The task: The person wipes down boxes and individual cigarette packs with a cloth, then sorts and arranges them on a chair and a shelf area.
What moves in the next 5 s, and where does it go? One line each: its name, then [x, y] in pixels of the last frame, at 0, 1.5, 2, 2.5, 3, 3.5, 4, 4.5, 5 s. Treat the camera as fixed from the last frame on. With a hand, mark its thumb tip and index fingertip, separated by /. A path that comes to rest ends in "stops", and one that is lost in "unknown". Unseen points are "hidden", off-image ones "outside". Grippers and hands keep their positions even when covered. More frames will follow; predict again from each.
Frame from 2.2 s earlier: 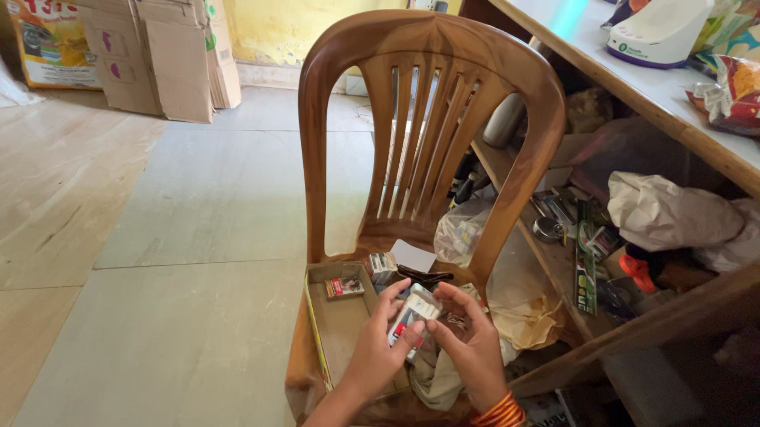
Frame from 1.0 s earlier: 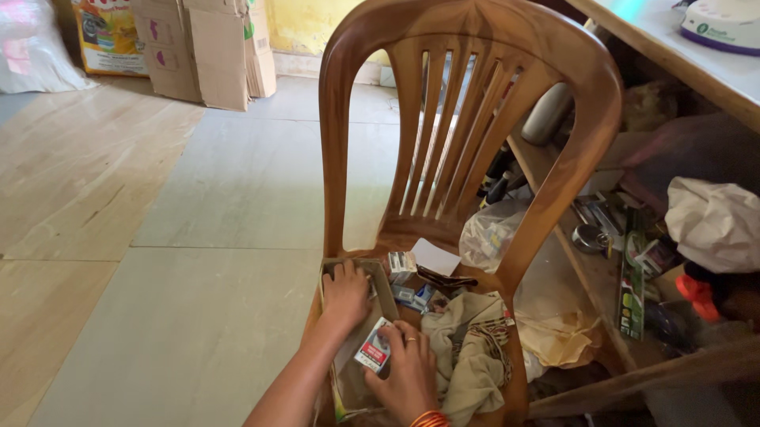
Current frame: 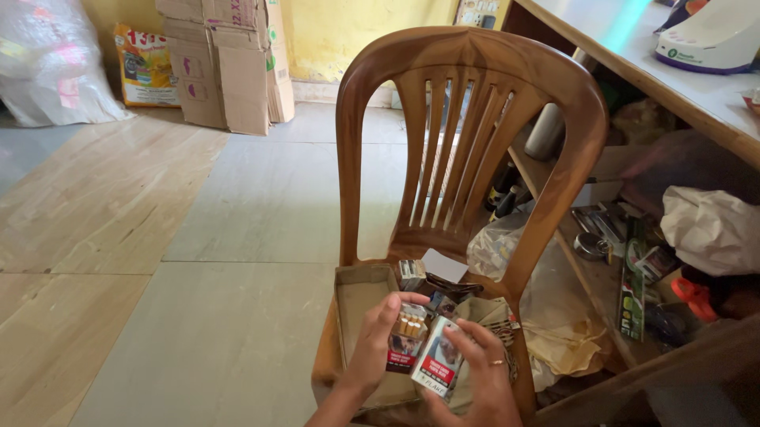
white cigarette pack with red warning label: [438, 356] [373, 284] [371, 276] [380, 284] stops
orange and red cigarette pack: [406, 338] hidden hidden hidden [379, 298] stops
beige cloth with patterned edge: [489, 326] [489, 326] [489, 326] [489, 326] [487, 326] [480, 356] [523, 346] [494, 369] [491, 370]
white cigarette pack with red warning label: hidden hidden hidden hidden [523, 309] [523, 309] [503, 303] [490, 321] [480, 317]
left hand: [391, 294]/[424, 301] [356, 295]/[338, 276] [351, 305]/[346, 289] [378, 280]/[372, 270] [446, 343]/[467, 327] [498, 318]/[497, 316] [513, 317]/[509, 293] [499, 336]/[489, 289] [478, 333]/[479, 312]
right hand: [429, 391]/[453, 330] [355, 295]/[396, 261] [355, 282]/[389, 272] [380, 279]/[408, 265] [455, 345]/[475, 331] [483, 362]/[482, 346] [473, 360]/[508, 343] [484, 384]/[502, 362] [491, 393]/[508, 370]

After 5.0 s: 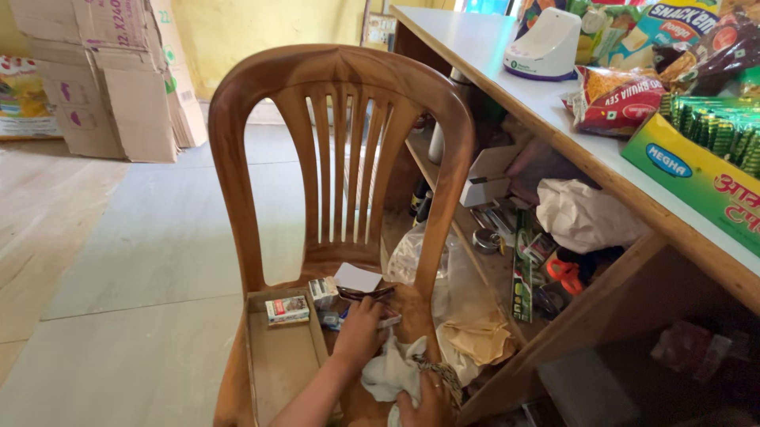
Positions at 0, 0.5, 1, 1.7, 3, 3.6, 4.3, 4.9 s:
beige cloth with patterned edge: [399, 370] [405, 352] [367, 312] [333, 322] [309, 327] [282, 332] [269, 326] [328, 356]
white cigarette pack with red warning label: [387, 320] [378, 296] [322, 329] [306, 359] [291, 342] [265, 340] [274, 334] [282, 329]
left hand: [383, 336]/[382, 315] [387, 301]/[377, 279] [308, 322]/[331, 306] [294, 337]/[320, 329] [272, 319]/[316, 321] [252, 317]/[297, 310] [268, 325]/[304, 314] [254, 311]/[283, 301]
right hand: [402, 394]/[419, 367] [403, 358]/[432, 341] [364, 352]/[402, 313] [326, 328]/[344, 310] [308, 342]/[326, 301] [283, 342]/[282, 300] [268, 345]/[255, 298] [340, 368]/[352, 335]

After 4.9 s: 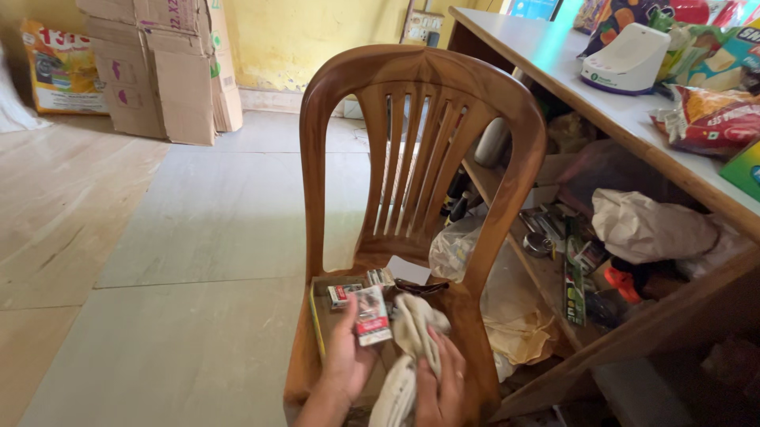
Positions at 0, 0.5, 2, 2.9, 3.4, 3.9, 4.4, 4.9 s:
beige cloth with patterned edge: [411, 344] [383, 344] [426, 331] [426, 331] [426, 331] [426, 331] [436, 342] [483, 350]
white cigarette pack with red warning label: [370, 316] [356, 308] [378, 312] [364, 294] [342, 284] stops
left hand: [346, 297]/[370, 290] [347, 292]/[373, 293] [390, 321]/[375, 288] [330, 323]/[323, 300] [325, 339]/[327, 312] [338, 333]/[335, 305] [394, 321]/[400, 308] [420, 333]/[420, 308]
right hand: [426, 355]/[437, 326] [386, 370]/[390, 338] [372, 341]/[386, 285] [349, 304]/[377, 295] [327, 292]/[353, 281] [368, 294]/[388, 281] [441, 351]/[452, 334] [492, 349]/[486, 336]

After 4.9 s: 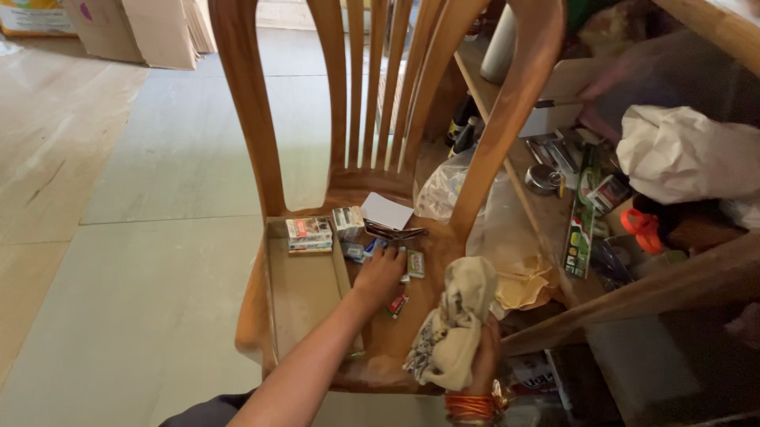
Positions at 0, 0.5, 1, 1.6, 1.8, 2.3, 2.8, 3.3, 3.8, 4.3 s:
beige cloth with patterned edge: [457, 323] [462, 326] [416, 408] hidden hidden hidden hidden hidden hidden outside
cigarette pack with dark photo and red label: [401, 266] [404, 272] hidden hidden hidden outside outside outside outside outside
left hand: [399, 289]/[400, 261] [402, 300]/[399, 250] [365, 326]/[413, 326] [319, 403]/[386, 382] [301, 419]/[371, 388] outside outside/[354, 400] outside outside outside
right hand: [476, 315]/[471, 299] [479, 320]/[470, 302] [407, 390]/[417, 338] outside outside outside outside outside outside outside

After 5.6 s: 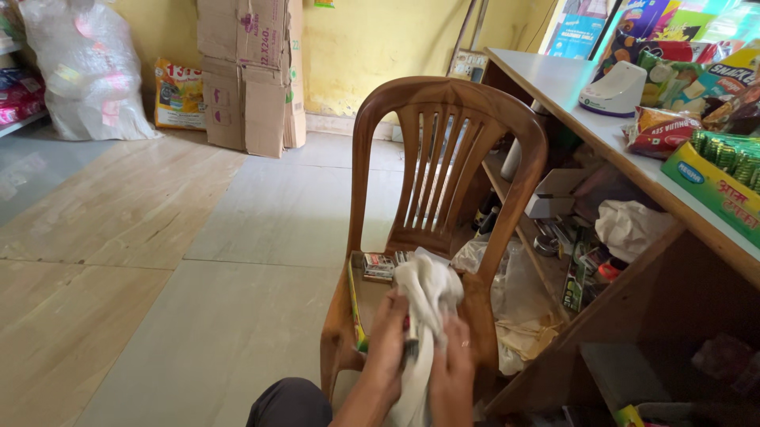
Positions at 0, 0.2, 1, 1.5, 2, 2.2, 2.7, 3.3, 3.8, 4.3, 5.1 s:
beige cloth with patterned edge: [425, 302] [430, 330] [438, 310] [444, 316] [430, 303] [426, 297] [443, 311] [449, 289] stops
white cigarette pack with red warning label: [379, 262] [379, 262] [379, 262] [379, 262] [379, 262] [379, 262] [379, 262] [379, 262] [381, 257] [383, 271] [383, 284]
cigarette pack with dark photo and red label: [408, 336] [406, 323] [403, 310] [403, 310] [408, 319] [409, 322] [375, 291] [365, 250] [363, 247] stops
left hand: [402, 292]/[416, 289] [394, 289]/[405, 278] [394, 297]/[406, 294] [381, 303]/[404, 303] [397, 306]/[424, 307] [400, 311]/[421, 313] [384, 298]/[375, 287] [368, 260]/[357, 241] [367, 256]/[355, 239] [362, 257]/[350, 240] [361, 259]/[352, 240]
right hand: [440, 342]/[439, 318] [445, 372]/[445, 343] [439, 340]/[461, 315] [442, 342]/[458, 316] [407, 338]/[411, 308] [437, 313]/[447, 294] [442, 313]/[461, 297] [364, 321]/[365, 319] [387, 271]/[390, 246] [383, 277]/[380, 255] [383, 293]/[375, 263]

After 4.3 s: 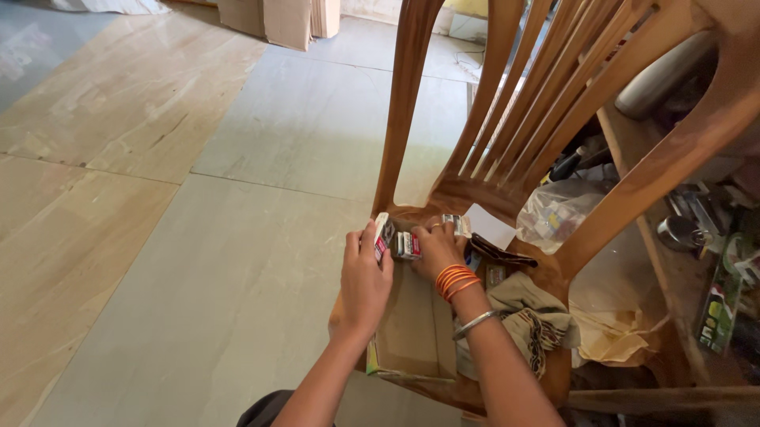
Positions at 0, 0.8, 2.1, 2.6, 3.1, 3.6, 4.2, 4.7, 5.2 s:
white cigarette pack with red warning label: [401, 247] [402, 273] [445, 286] stops
white cigarette pack with red warning label: [414, 244] [413, 269] [419, 272] [419, 269] [418, 279] [409, 276] [407, 279] [413, 299] [462, 290]
cigarette pack with dark photo and red label: [382, 236] [382, 239] [422, 254] [422, 249] [422, 252] [421, 242] [423, 243] [427, 245] [436, 255]
left hand: [386, 251]/[370, 221] [385, 252]/[373, 221] [407, 277]/[420, 235] [404, 264]/[409, 237] [401, 273]/[411, 239] [396, 254]/[408, 227] [400, 252]/[408, 228] [405, 264]/[407, 234] [439, 285]/[423, 235]
right hand: [415, 266]/[415, 232] [413, 295]/[406, 247] [424, 273]/[433, 242] [427, 272]/[438, 241] [438, 294]/[446, 274] [428, 291]/[425, 268] [411, 297]/[422, 262] [412, 321]/[425, 292] [449, 311]/[473, 287]

